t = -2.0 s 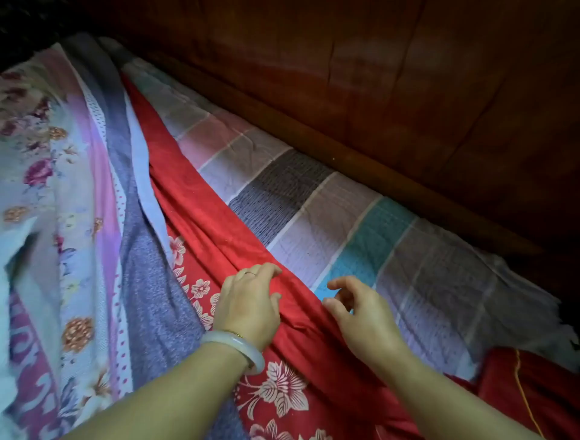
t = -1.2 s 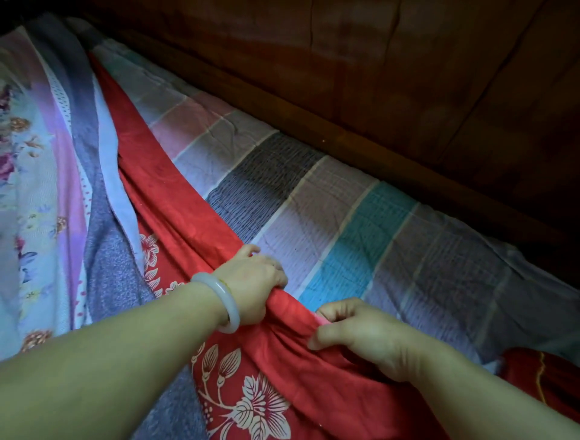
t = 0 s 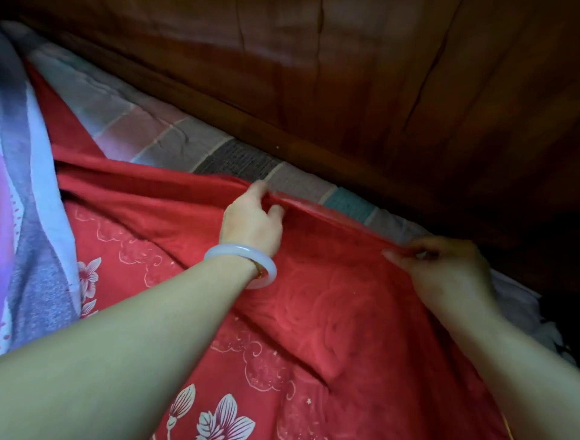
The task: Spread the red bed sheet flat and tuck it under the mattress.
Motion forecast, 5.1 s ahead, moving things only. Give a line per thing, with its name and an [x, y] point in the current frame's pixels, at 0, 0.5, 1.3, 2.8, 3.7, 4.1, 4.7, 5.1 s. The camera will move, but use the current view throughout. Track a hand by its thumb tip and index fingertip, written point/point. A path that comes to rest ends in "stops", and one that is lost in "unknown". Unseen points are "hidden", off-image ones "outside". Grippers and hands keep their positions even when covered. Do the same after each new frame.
red bed sheet: [276, 327] [301, 303] [273, 285] [220, 211] [222, 217] [215, 214] [178, 206] [178, 206]
left hand: [280, 203]/[277, 194] [312, 223]/[322, 192] [283, 226]/[264, 188] [177, 116]/[177, 113] [230, 142]/[227, 133] [211, 140]/[206, 133] [264, 176]/[265, 161] [297, 249]/[292, 224]
right hand: [382, 248]/[396, 257] [403, 244]/[402, 228] [337, 251]/[349, 232] [250, 195]/[253, 173] [250, 195]/[254, 172] [250, 194]/[254, 173] [254, 199]/[257, 179] [298, 249]/[294, 222]

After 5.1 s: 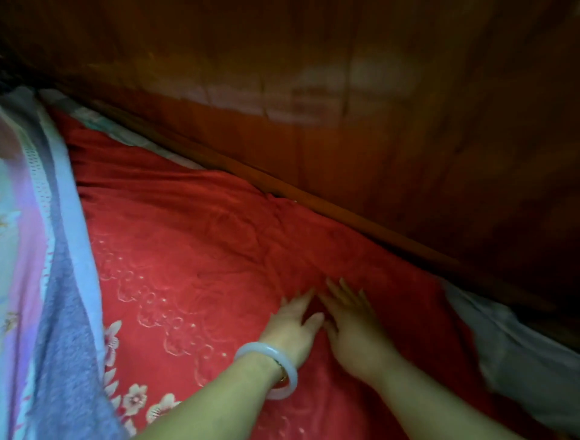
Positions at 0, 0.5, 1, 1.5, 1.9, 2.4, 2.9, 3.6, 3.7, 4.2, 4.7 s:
red bed sheet: [240, 295] [313, 343] [342, 353] [327, 338] [330, 337] [270, 324] [270, 324] [270, 324] [270, 324] [270, 324] [172, 216]
left hand: [319, 310]/[312, 281] [451, 382]/[456, 320] [477, 385]/[474, 319] [515, 386]/[511, 327] [477, 371]/[491, 318] [355, 336]/[362, 292] [253, 295]/[235, 266] [200, 244]/[184, 222] [195, 238]/[183, 217] [159, 194]/[153, 186] [137, 163]/[138, 158]
right hand: [320, 310]/[314, 279] [506, 389]/[498, 383] outside [524, 403]/[506, 363] [522, 397]/[517, 347] [433, 365]/[435, 319] [295, 284]/[300, 251] [183, 221]/[181, 206] [174, 213]/[172, 197] [173, 196]/[168, 181] [163, 176]/[154, 162]

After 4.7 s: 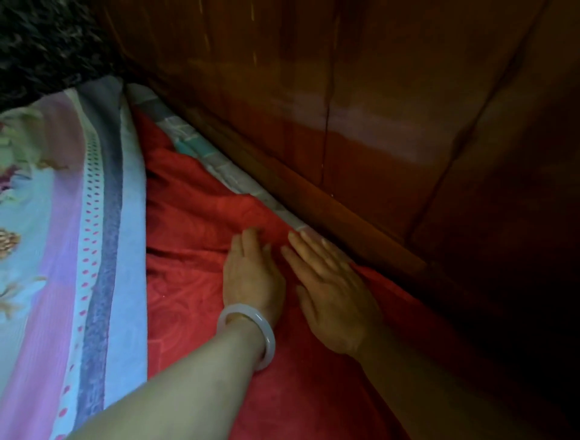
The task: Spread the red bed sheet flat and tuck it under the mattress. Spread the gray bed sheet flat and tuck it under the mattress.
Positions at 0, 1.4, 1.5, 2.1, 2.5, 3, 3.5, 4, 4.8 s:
red bed sheet: [285, 340] [258, 320] [259, 323] [300, 376] stops
floral bed sheet with gray border: [59, 254] [59, 254] [59, 254] [59, 254] [59, 254] [59, 254] [59, 254] outside outside
left hand: [261, 244]/[258, 230] [276, 218]/[266, 194] [287, 216]/[283, 197] [264, 245]/[267, 209] [281, 362]/[258, 322] [281, 344]/[260, 296] [265, 404]/[254, 339] outside outside
right hand: [300, 279]/[286, 245] [283, 294]/[273, 254] [282, 294]/[276, 251] [284, 294]/[284, 249] [284, 295]/[278, 253] [320, 352]/[327, 302] outside/[328, 381] outside unknown

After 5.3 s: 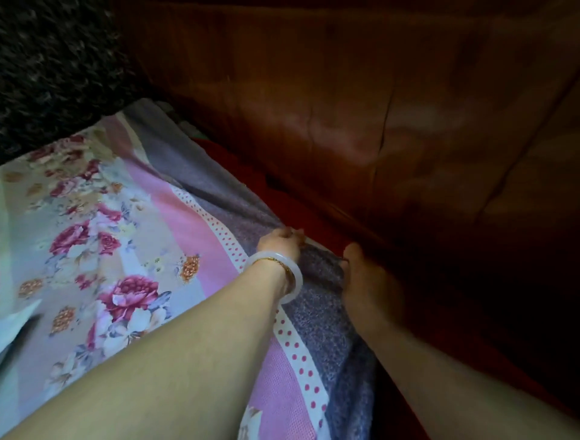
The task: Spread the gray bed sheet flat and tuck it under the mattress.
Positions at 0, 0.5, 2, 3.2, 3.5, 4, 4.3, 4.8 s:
floral bed sheet with gray border: [131, 268] [184, 253] [188, 288] [171, 356] [195, 368] [234, 372] [257, 344] [282, 359]
left hand: [303, 227]/[305, 237] [331, 226]/[327, 229] [376, 360]/[379, 317] outside outside outside outside outside
right hand: [346, 256]/[348, 246] [373, 268]/[362, 251] [389, 332]/[397, 284] outside outside outside outside outside

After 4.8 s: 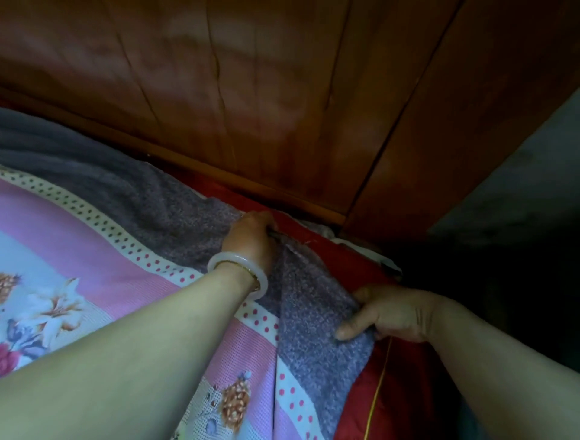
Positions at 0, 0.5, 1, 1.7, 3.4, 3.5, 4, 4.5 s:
floral bed sheet with gray border: [118, 290] [160, 289] [184, 286] [196, 303] [213, 292] [219, 304] [205, 345] [202, 374]
left hand: [264, 230]/[274, 223] [276, 225]/[284, 217] [291, 234]/[285, 212] [233, 211]/[231, 201] [223, 192]/[202, 179] [238, 210]/[212, 188] [306, 377]/[302, 323] outside
right hand: [337, 343]/[321, 325] [379, 278]/[390, 282] [391, 258]/[389, 269] [264, 262]/[266, 227] [275, 256]/[280, 226] [275, 255]/[280, 223] [379, 302]/[370, 279] [412, 311]/[407, 298]

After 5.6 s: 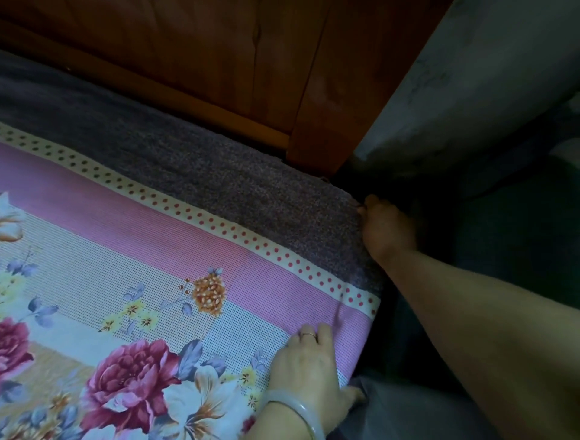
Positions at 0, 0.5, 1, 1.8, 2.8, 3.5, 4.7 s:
floral bed sheet with gray border: [159, 281] [171, 278] [172, 285] [159, 287] [124, 295] outside outside
left hand: [358, 379]/[325, 328] [328, 308]/[338, 316] [344, 347]/[330, 355] [330, 363]/[328, 330] [273, 340]/[266, 299] outside outside
right hand: [364, 202]/[369, 210] [365, 225]/[365, 218] [383, 228]/[383, 226] [350, 262]/[356, 243] [326, 235]/[361, 225] outside outside

